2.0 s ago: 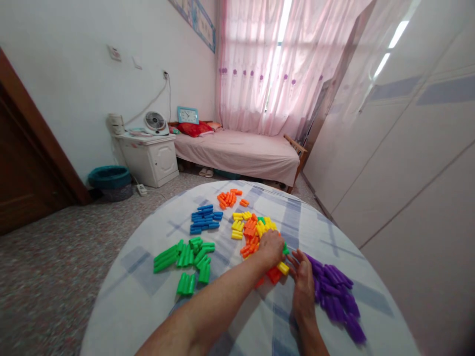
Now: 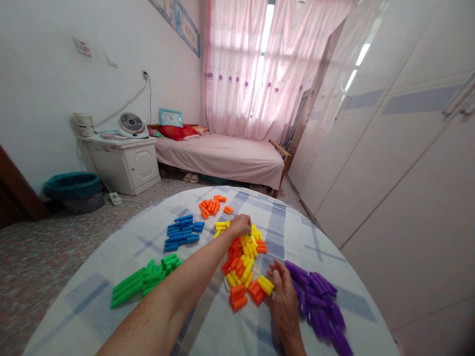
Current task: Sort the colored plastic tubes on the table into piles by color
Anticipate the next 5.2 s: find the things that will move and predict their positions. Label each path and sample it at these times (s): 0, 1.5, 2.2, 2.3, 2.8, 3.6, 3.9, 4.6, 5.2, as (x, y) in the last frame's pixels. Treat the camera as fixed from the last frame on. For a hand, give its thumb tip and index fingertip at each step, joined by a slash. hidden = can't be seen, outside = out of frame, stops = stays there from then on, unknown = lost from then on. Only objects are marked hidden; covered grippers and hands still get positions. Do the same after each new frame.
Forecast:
yellow tube block: (266, 285) (264, 282) (259, 282) (259, 283) (259, 282) (263, 283) (254, 285) (256, 283) (260, 283)
left hand: (248, 232)/(250, 227) (233, 259)/(230, 246) (228, 254)/(235, 249) (229, 254)/(235, 250) (230, 255)/(237, 253) stops
right hand: (274, 271)/(273, 262) (268, 276)/(267, 263) (259, 285)/(256, 271) (258, 286)/(256, 271) (258, 285)/(256, 271) (263, 281)/(260, 270) (275, 280)/(270, 269) (256, 290)/(257, 275) (259, 289)/(260, 274)

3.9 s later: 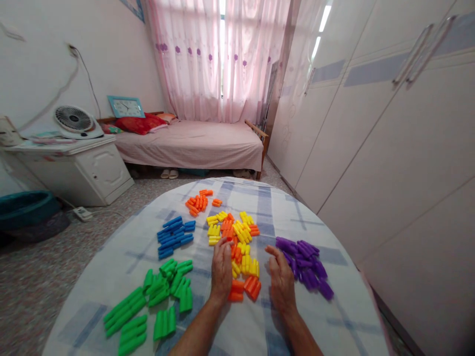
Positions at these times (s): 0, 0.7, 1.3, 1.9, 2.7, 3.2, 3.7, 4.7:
purple tube blocks pile: (304, 263) (304, 263) (304, 263) (304, 263) (304, 263) (304, 263) (295, 254) (276, 220)
yellow tube block: (253, 267) (254, 264) (258, 263) (260, 266) (265, 273) (289, 303) stops
right hand: (270, 258)/(265, 249) (256, 270)/(254, 257) (258, 269)/(257, 256) (262, 271)/(257, 259) (267, 278)/(263, 264) (295, 310)/(294, 284) (289, 265)/(307, 244) (272, 224)/(281, 211)

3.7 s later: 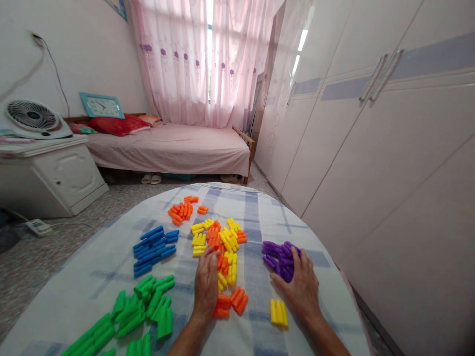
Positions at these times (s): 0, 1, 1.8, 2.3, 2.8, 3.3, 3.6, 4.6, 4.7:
purple tube blocks pile: (282, 259) (263, 225) (270, 228) stops
yellow tube block: hidden (230, 243) (232, 243) (256, 255) (273, 292) (278, 281) (282, 274) stops
yellow tube block: (232, 274) (232, 274) (232, 274) (232, 274) (232, 274) (232, 274) (244, 278) hidden hidden
right hand: (276, 271)/(293, 248) (259, 229)/(268, 216) (235, 248)/(233, 239) (263, 252)/(260, 251) (270, 314)/(268, 281) (258, 286)/(255, 265) (245, 281)/(240, 267) (260, 269)/(257, 252) (248, 269)/(241, 252)

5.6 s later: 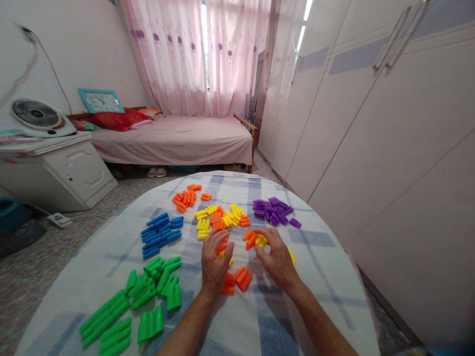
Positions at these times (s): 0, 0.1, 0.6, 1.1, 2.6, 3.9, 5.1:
yellow tube block: (260, 240) (251, 242) (265, 231) (291, 248) hidden hidden hidden
orange tube block: (250, 239) (239, 242) (225, 237) (208, 238) hidden hidden hidden
yellow tube block: (228, 259) (228, 259) (228, 259) (228, 259) (271, 258) hidden hidden
yellow tube block: (237, 211) (237, 211) (237, 211) (237, 211) (237, 211) (232, 214) (297, 250)
yellow tube block: (230, 220) (230, 220) (230, 220) (230, 220) (230, 220) (229, 223) (242, 236)
left hand: (230, 243)/(230, 236) (233, 245)/(232, 238) (223, 240)/(221, 234) (206, 237)/(203, 230) (205, 237)/(209, 230) stops
right hand: (260, 246)/(254, 234) (250, 248)/(244, 235) (261, 235)/(263, 222) (286, 246)/(286, 240) (270, 259)/(267, 248) (232, 216)/(230, 209) (307, 247)/(299, 242)

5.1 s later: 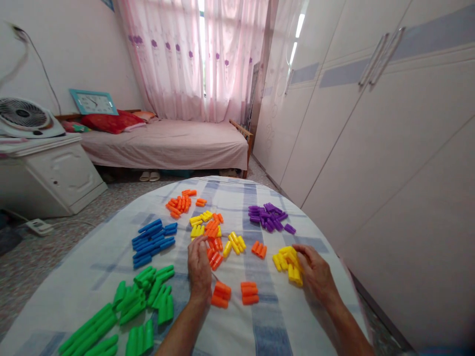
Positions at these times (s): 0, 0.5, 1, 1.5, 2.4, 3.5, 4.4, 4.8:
yellow tube block: (237, 242) (237, 242) (238, 242) (302, 264) hidden hidden hidden hidden
yellow tube block: (228, 249) (228, 249) (228, 249) (228, 249) (266, 244) (287, 254) hidden hidden
yellow tube block: hidden hidden hidden hidden hidden (218, 232) (217, 230) (244, 234)
right hand: (302, 253)/(294, 248) (267, 247)/(262, 237) (248, 244)/(242, 234) (303, 262)/(298, 256) (268, 251)/(264, 240) (282, 250)/(280, 238) (221, 236)/(218, 224) (251, 242)/(248, 229)

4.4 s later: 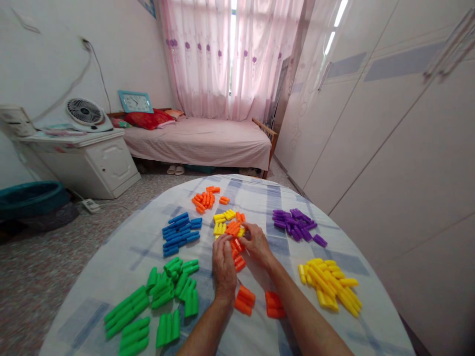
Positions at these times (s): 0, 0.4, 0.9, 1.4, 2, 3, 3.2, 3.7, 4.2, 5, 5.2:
yellow tube block: (241, 231) (271, 240) (345, 272) (345, 271) (345, 271) hidden hidden hidden hidden hidden hidden
bunch of yellow tube blocks: (222, 222) (222, 222) (222, 222) (222, 222) (222, 222) (229, 216) (230, 218) (225, 218) (225, 227) (246, 248) (252, 254)
orange tube block: (275, 305) (275, 305) (275, 305) (275, 305) (275, 305) (262, 286) stops
left hand: (226, 243)/(232, 237) (226, 242)/(232, 237) (226, 242)/(233, 238) (226, 243)/(233, 238) (229, 244)/(237, 239) (225, 220)/(226, 211) (228, 221)/(233, 213) (224, 221)/(228, 211) (223, 240)/(230, 222) (246, 252)/(253, 239) (255, 268)/(261, 249)
right hand: (244, 237)/(241, 225) (278, 250)/(275, 235) (350, 276)/(348, 268) (317, 269)/(313, 254) (255, 312)/(264, 265) (269, 259)/(264, 247) (267, 259)/(264, 248) (266, 260)/(262, 249) (266, 261)/(262, 251) (268, 262)/(264, 250) (267, 265)/(263, 249)

